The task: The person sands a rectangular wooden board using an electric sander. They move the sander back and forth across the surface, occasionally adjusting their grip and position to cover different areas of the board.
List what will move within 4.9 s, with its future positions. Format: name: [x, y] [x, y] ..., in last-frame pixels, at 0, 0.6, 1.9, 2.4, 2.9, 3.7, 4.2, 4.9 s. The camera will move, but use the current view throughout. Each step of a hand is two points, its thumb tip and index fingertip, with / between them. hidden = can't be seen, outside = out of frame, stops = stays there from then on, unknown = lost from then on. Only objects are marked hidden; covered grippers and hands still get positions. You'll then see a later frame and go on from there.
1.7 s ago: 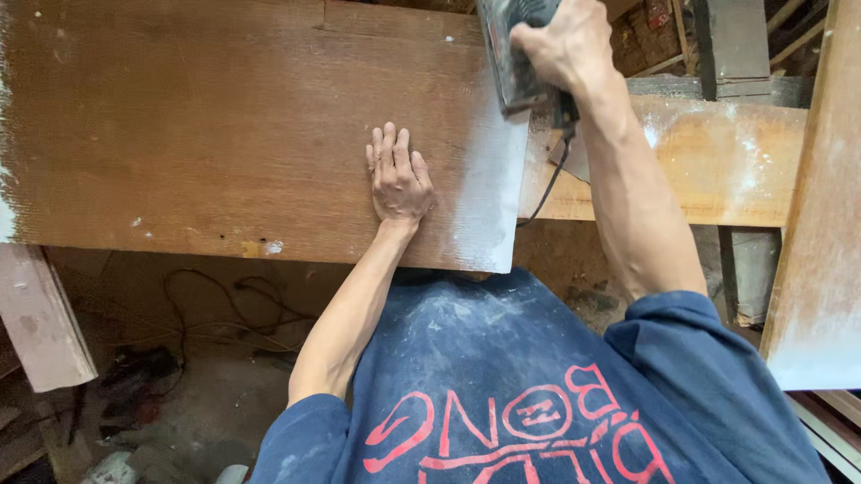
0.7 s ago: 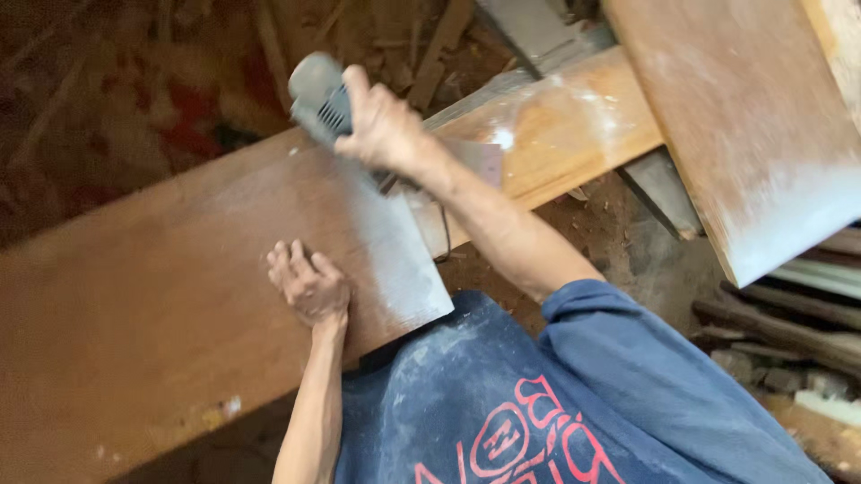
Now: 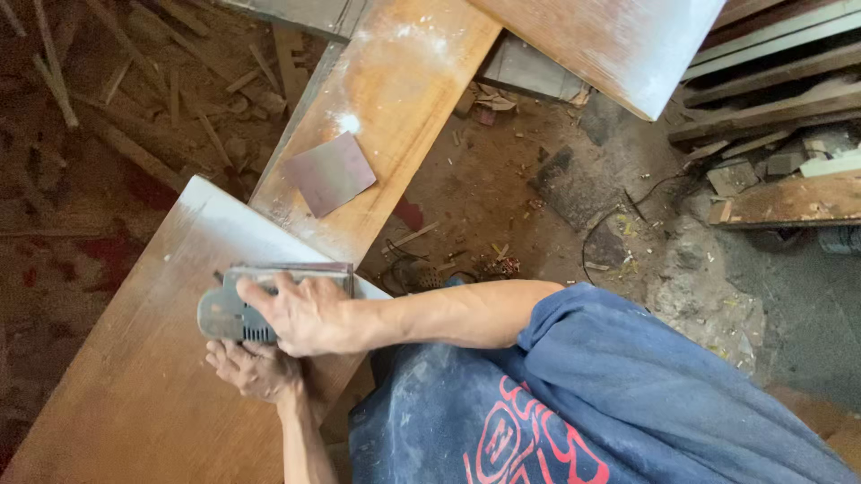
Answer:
gray-blue electric sander: [266, 302] [189, 242] [209, 261] [187, 225] [193, 236] [291, 357] [301, 344] [237, 282]
left hand: [245, 336]/[227, 336] [264, 355]/[240, 353] [267, 355]/[245, 350] [265, 354]/[242, 349] [271, 351]/[248, 346] [249, 371]/[233, 355] [246, 374]/[235, 357] [251, 369]/[234, 359]
right hand: [279, 330]/[251, 280] [201, 262]/[177, 199] [222, 274]/[180, 206] [159, 225]/[170, 211] [183, 231]/[183, 217] [319, 370]/[274, 329] [330, 340]/[289, 314] [251, 293]/[224, 249]

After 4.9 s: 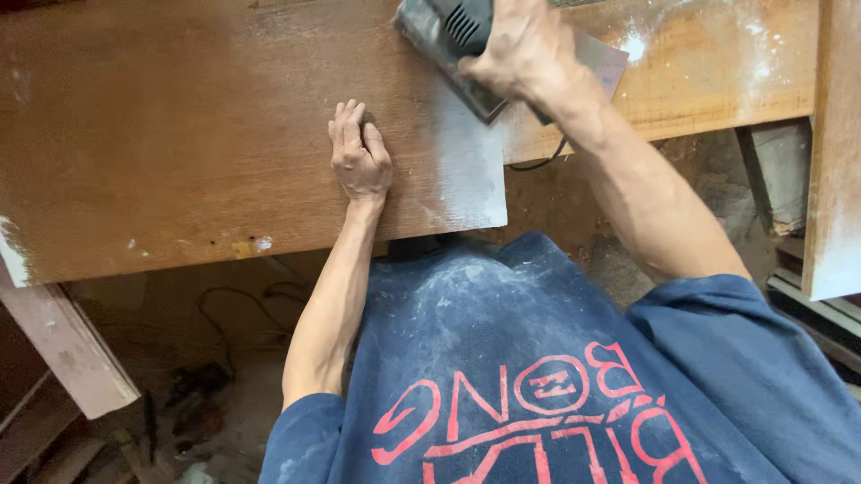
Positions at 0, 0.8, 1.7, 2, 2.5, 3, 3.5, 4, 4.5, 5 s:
gray-blue electric sander: [464, 40] [500, 209] [486, 200] [492, 218] [485, 145] [501, 195] [506, 132] [511, 87] [499, 159] [514, 207]
left hand: [367, 127]/[362, 106] [488, 176]/[493, 142] [475, 156]/[480, 130] [481, 182]/[486, 157] [481, 98]/[480, 74] [502, 168]/[506, 144] [506, 94]/[509, 70] [521, 32]/[514, 6] [508, 105]/[496, 80] [517, 168]/[504, 144]
right hand: [463, 63]/outside [455, 268]/[503, 208] [440, 251]/[489, 198] [447, 277]/[493, 222] [438, 199]/[494, 147] [452, 256]/[502, 207] [453, 190]/[508, 140] [466, 132]/[537, 81] [468, 213]/[512, 156] [474, 259]/[525, 207]

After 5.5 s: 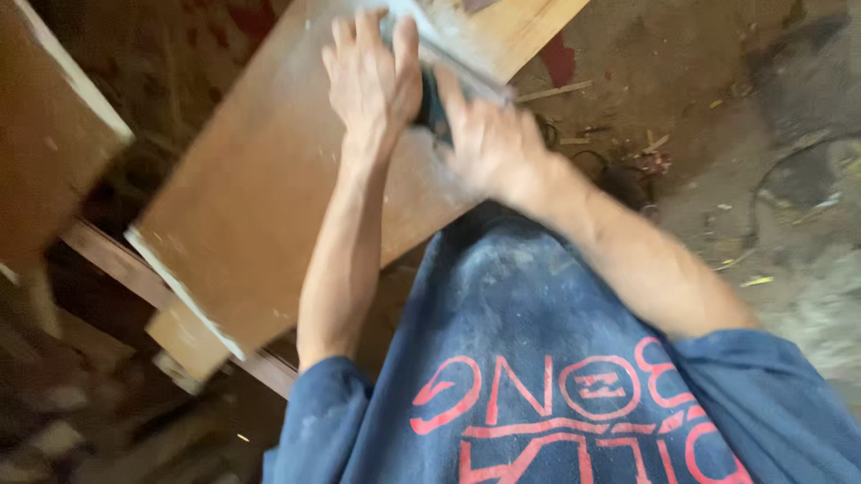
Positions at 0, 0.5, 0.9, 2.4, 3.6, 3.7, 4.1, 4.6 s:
gray-blue electric sander: [433, 74] [436, 118] [439, 152] [401, 115] [424, 82] [426, 79] [444, 104] [384, 45]
left hand: [409, 25]/[388, 16] [407, 74]/[383, 78] [403, 100]/[384, 120] [337, 141]/[295, 135] [334, 138]/[294, 133] stops
right hand: [441, 141]/[450, 61] [474, 152]/[436, 81] [461, 181]/[436, 99] [427, 130]/[392, 77] unknown

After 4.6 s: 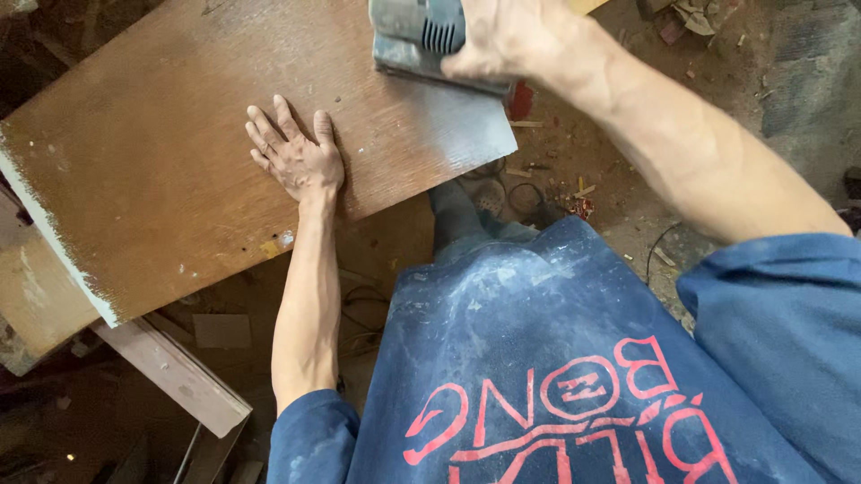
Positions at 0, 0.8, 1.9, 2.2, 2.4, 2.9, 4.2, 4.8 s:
gray-blue electric sander: [437, 34] [448, 130] [453, 95] [445, 93] [440, 91] [427, 36] [396, 35] [420, 33]
left hand: [324, 115]/[276, 98] [324, 120]/[279, 105] [328, 118]/[283, 102] [326, 116]/[281, 101] [325, 115]/[279, 100] [337, 116]/[284, 107] [339, 118]/[293, 106] [335, 138]/[293, 122]
right hand: [460, 70]/[454, 6] [464, 155]/[477, 87] [477, 130]/[480, 59] unknown

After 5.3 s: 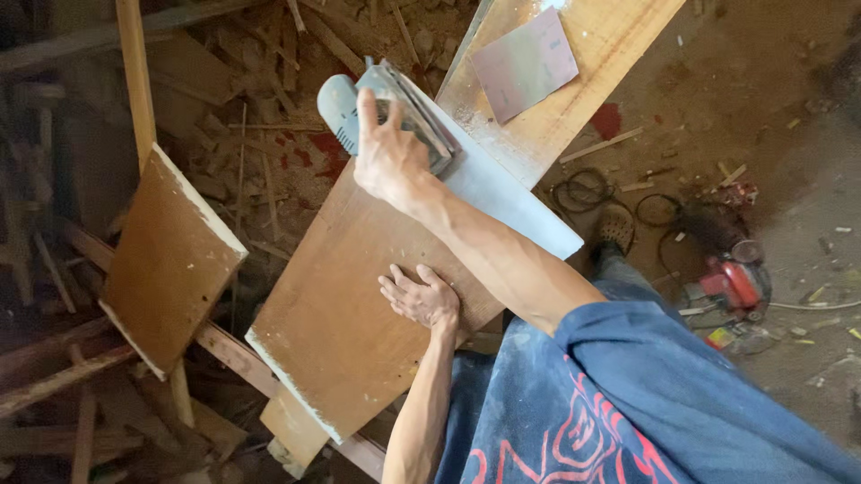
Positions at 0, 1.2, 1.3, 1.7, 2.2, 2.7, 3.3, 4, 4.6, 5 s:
gray-blue electric sander: [383, 124] [388, 111] [389, 109] [389, 106] [416, 143] [369, 97] [432, 169] [365, 88] [420, 157] [468, 213]
right hand: [377, 159]/[371, 87] [384, 151]/[383, 74] [385, 151]/[384, 76] [385, 145]/[384, 70] [400, 184]/[412, 112] [369, 125]/[368, 57] [421, 212]/[435, 136] [370, 121]/[364, 46] [417, 199]/[427, 122] [465, 255]/[477, 179]

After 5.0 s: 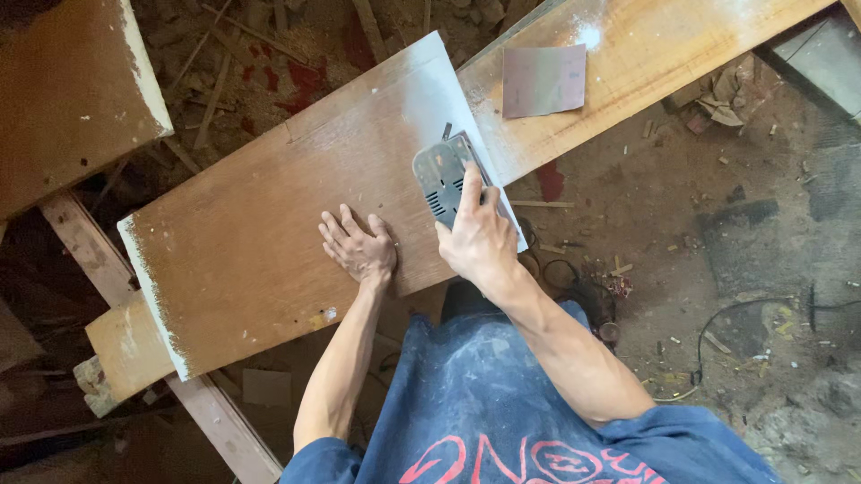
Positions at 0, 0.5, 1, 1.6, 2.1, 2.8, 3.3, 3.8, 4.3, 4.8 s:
gray-blue electric sander: [455, 186] [424, 102] [396, 29] [421, 150] [460, 218] [415, 131] [372, 75] [406, 139] [440, 202] [432, 212]
left hand: [375, 218]/[342, 206] [375, 217]/[341, 205] [376, 219]/[342, 206] [360, 226]/[328, 216] [359, 225]/[328, 216] [361, 225]/[329, 215] [365, 219]/[332, 208] [358, 201]/[327, 193] [363, 195]/[332, 195] [361, 192]/[326, 191]
right hand: [437, 225]/[475, 157] [411, 144]/[446, 71] [396, 77]/outside [407, 188]/[433, 119] [444, 255]/[471, 190] [406, 171]/[423, 102] [391, 103]/[383, 47] unknown

